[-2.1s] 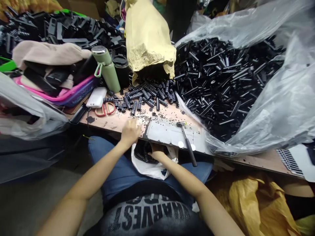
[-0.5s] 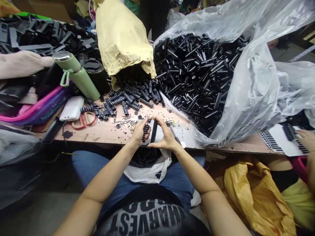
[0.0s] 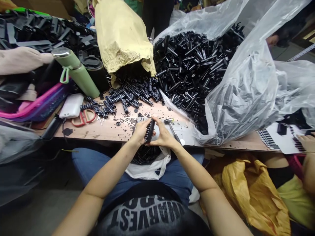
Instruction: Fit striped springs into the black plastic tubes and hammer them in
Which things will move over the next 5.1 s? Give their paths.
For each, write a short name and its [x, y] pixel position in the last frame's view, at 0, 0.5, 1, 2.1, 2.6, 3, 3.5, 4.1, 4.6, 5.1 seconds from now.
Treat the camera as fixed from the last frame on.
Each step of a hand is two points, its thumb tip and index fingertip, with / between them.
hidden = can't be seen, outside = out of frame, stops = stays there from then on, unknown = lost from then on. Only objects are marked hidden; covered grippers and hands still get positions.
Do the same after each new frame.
small hammer with black handle: [174, 133] [174, 133] [178, 133] [151, 142] [173, 127] [179, 131] stops
striped spring: [148, 131] [150, 132] [154, 130] hidden hidden hidden hidden hidden hidden hidden
striped spring: hidden hidden hidden hidden [135, 103] [141, 105] [149, 119] [142, 116] stops
left hand: [152, 118]/[152, 122] [154, 120]/[156, 124] [152, 132]/[157, 128] [159, 137]/[160, 127] [133, 105]/[136, 106] [143, 104]/[143, 104] [154, 113]/[151, 117] [149, 115]/[147, 116] [148, 117]/[146, 118] [153, 115]/[149, 118]
right hand: [147, 145]/[152, 117] [147, 143]/[154, 119] [178, 135]/[179, 137] [155, 141]/[155, 142] [175, 120]/[176, 119] [173, 99]/[176, 99] [176, 99]/[174, 101] [176, 100]/[174, 102] [174, 96]/[171, 95] [154, 128]/[148, 123]

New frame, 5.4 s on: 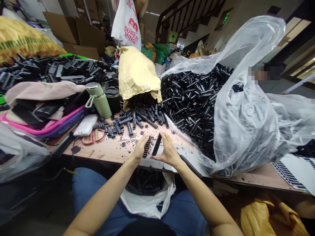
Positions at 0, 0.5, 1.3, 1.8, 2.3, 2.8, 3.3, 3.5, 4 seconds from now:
small hammer with black handle: [185, 160] [185, 160] [176, 153] [176, 161] [170, 155] [182, 156] stops
striped spring: [147, 147] [150, 152] [159, 153] [158, 154] hidden hidden hidden hidden hidden
black plastic tube: [157, 145] [153, 152] [160, 152] [160, 153] hidden hidden hidden hidden hidden
striped spring: hidden hidden hidden hidden hidden hidden [151, 132] [154, 139] [156, 151]
black plastic tube: hidden hidden hidden hidden hidden hidden [170, 125] [163, 134] [164, 153]
left hand: [152, 136]/[153, 137] [154, 138]/[156, 140] [157, 155]/[162, 151] [160, 160]/[161, 150] [163, 156]/[162, 148] [141, 124]/[141, 127] [158, 133]/[156, 131] [164, 139]/[159, 140] [161, 139]/[163, 137]
right hand: [152, 156]/[159, 130] [147, 167]/[155, 136] [168, 157]/[174, 148] [178, 166]/[177, 170] [172, 161]/[172, 163] [183, 135]/[182, 134] [170, 122]/[169, 126] [162, 138]/[161, 133] [156, 170]/[167, 137]

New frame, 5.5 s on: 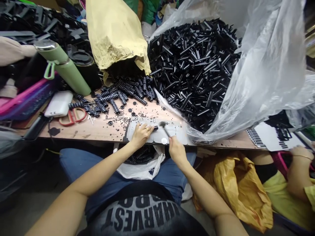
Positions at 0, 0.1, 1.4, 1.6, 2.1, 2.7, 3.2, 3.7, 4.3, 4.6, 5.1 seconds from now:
small hammer with black handle: [168, 136] [168, 134] [177, 131] [177, 131] [177, 131] [177, 131] [177, 131] [177, 129] [154, 140] [166, 128] [177, 131]
striped spring: hidden hidden hidden [138, 105] [146, 121] [148, 131] [148, 131] [154, 129] [157, 134] [158, 136] hidden
black plastic tube: hidden hidden hidden [187, 99] [177, 100] [152, 131] [150, 130] [156, 129] [158, 134] [159, 136] hidden
left hand: [148, 131]/[155, 127] [154, 135]/[155, 126] [132, 102]/[134, 101] [141, 106]/[141, 106] [147, 109]/[150, 113] [152, 117]/[153, 122] [153, 121]/[155, 123] [151, 131]/[156, 127] [157, 138]/[159, 128] [157, 133]/[158, 132] [119, 109]/[122, 106]
right hand: [171, 137]/[170, 140] [169, 138]/[168, 141] [186, 98]/[189, 93] [183, 104]/[189, 93] [169, 109]/[183, 88] [146, 145]/[151, 116] [145, 141]/[152, 118] [177, 131]/[179, 132] [156, 142]/[157, 145] [169, 131]/[169, 134] [185, 112]/[186, 111]

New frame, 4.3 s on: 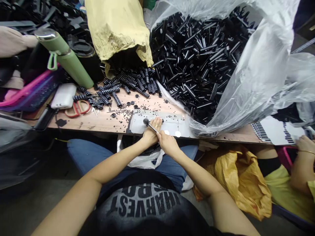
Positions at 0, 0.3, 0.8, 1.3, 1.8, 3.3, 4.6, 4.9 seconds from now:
small hammer with black handle: [157, 132] [169, 121] [181, 123] [181, 123] hidden [176, 121] [180, 119] [181, 123]
striped spring: hidden hidden [123, 100] [157, 106] [154, 116] [157, 123] hidden hidden
black plastic tube: hidden hidden hidden [170, 109] [168, 119] [159, 123] hidden hidden
left hand: [160, 131]/[162, 122] [159, 126]/[161, 125] [122, 102]/[125, 100] [164, 109]/[161, 109] [159, 108]/[160, 108] [156, 125]/[160, 122] [121, 93]/[119, 89] [119, 92]/[121, 86]
right hand: [159, 134]/[160, 137] [172, 124]/[171, 127] [189, 106]/[190, 104] [176, 103]/[176, 104] [164, 131]/[170, 105] [170, 124]/[173, 119] [178, 120]/[180, 122] [189, 102]/[191, 100]

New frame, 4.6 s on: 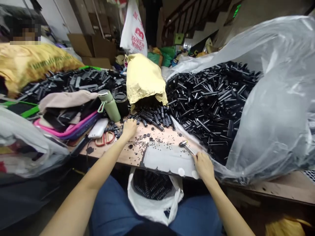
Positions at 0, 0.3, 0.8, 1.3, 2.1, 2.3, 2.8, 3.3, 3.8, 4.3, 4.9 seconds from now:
small hammer with black handle: [193, 153] [195, 158] [195, 158] [195, 158] [195, 158] [195, 158] [195, 158] [194, 158] [220, 148] [176, 168] [198, 163]
striped spring: hidden [137, 122] [169, 141] [184, 145] [171, 164] [171, 164] [174, 162] [176, 160] [175, 157] [172, 171] [167, 192]
black plastic tube: hidden hidden hidden [188, 152] [174, 164] [173, 164] [176, 162] [178, 160] [177, 157] [173, 171] [168, 192]
left hand: [138, 125]/[137, 122] [137, 124]/[138, 119] [175, 138]/[172, 135] [193, 148]/[187, 147] [176, 151]/[176, 154] [178, 152]/[177, 156] [172, 161]/[178, 156] [171, 161]/[176, 157] [171, 161]/[176, 155] [180, 172]/[182, 157] [168, 187]/[172, 183]
right hand: [192, 153]/[194, 156] [201, 135]/[203, 133] [202, 128]/[201, 132] [183, 162]/[190, 138] [166, 176]/[177, 148] [167, 177]/[177, 150] [172, 168]/[178, 151] [195, 161]/[195, 163] [215, 158]/[208, 162] [179, 173]/[179, 174] [200, 146]/[202, 144]

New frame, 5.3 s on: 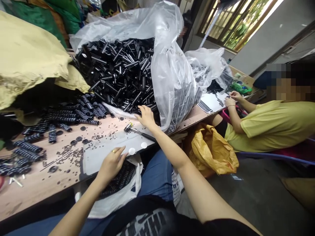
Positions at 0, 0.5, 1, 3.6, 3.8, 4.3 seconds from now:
striped spring: hidden hidden hidden [113, 133] [103, 132] [85, 142]
black plastic tube: hidden hidden hidden hidden [104, 104] [101, 128]
large clear plastic bag of black tubes: [140, 73] [139, 73] [138, 71] [142, 64] stops
left hand: [126, 155]/[126, 147] [148, 135]/[148, 130] [149, 127]/[147, 124] [111, 138]/[114, 130] [104, 134]/[103, 125] [92, 134]/[92, 134]
right hand: [137, 114]/[139, 107] [166, 120]/[182, 120] [148, 106]/[161, 103] [112, 115]/[112, 112] [105, 111]/[105, 110] [111, 120]/[108, 125]

